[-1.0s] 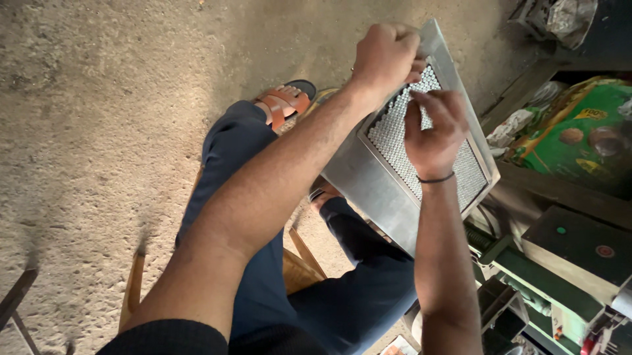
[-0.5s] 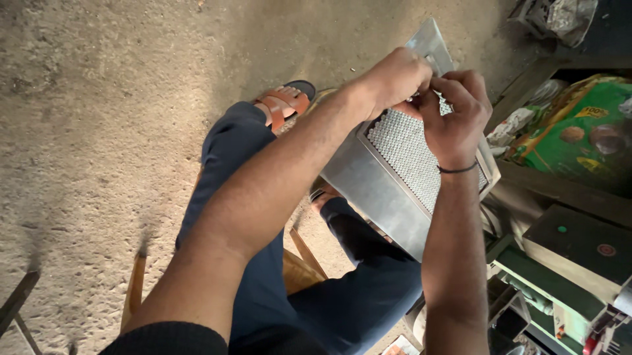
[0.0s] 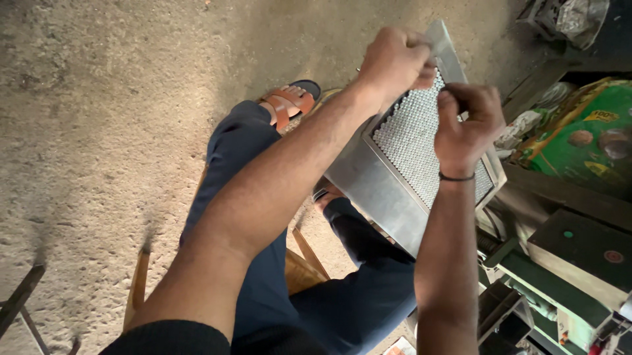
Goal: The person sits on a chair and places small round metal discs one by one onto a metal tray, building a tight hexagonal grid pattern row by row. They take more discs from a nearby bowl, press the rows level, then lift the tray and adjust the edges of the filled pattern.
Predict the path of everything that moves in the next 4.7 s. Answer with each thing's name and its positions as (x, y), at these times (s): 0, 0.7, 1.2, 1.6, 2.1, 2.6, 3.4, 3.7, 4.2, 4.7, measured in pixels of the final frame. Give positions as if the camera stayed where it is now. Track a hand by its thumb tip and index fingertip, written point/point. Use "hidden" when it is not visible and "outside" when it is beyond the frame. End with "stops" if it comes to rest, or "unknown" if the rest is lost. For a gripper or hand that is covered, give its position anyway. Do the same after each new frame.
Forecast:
handful of small metal discs: hidden hidden (429, 89) (428, 84) (426, 79) (425, 75) hidden hidden hidden (427, 92)
left hand: (427, 48)/(433, 47) (421, 39)/(430, 41) (452, 70)/(449, 86) (417, 41)/(427, 33) (413, 38)/(425, 29) (437, 30)/(437, 58) (422, 37)/(428, 29) (430, 35)/(432, 41) (431, 50)/(432, 57) (445, 69)/(442, 83)
right hand: (440, 93)/(444, 89) (409, 114)/(399, 106) (449, 81)/(457, 75) (400, 116)/(398, 110) (398, 125)/(387, 116) (430, 87)/(437, 71) (397, 117)/(395, 108) (390, 127)/(382, 117) (419, 115)/(414, 103) (444, 94)/(446, 87)

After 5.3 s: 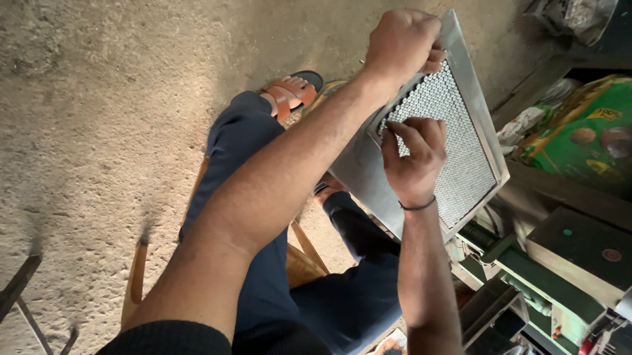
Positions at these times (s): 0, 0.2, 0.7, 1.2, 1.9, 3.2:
metal tray with disc grid: (421, 145) (422, 146) (421, 146) (420, 146) (422, 149) (404, 140)
left hand: (434, 22)/(443, 37) (435, 22)/(443, 38) (432, 26)/(445, 35) (432, 24)/(440, 38) (434, 48)/(424, 40) (397, 32)/(375, 45)
right hand: (388, 130)/(389, 122) (364, 162)/(361, 151) (359, 168)/(362, 161) (378, 127)/(385, 123) (455, 220)/(460, 220) (498, 348)/(488, 345)

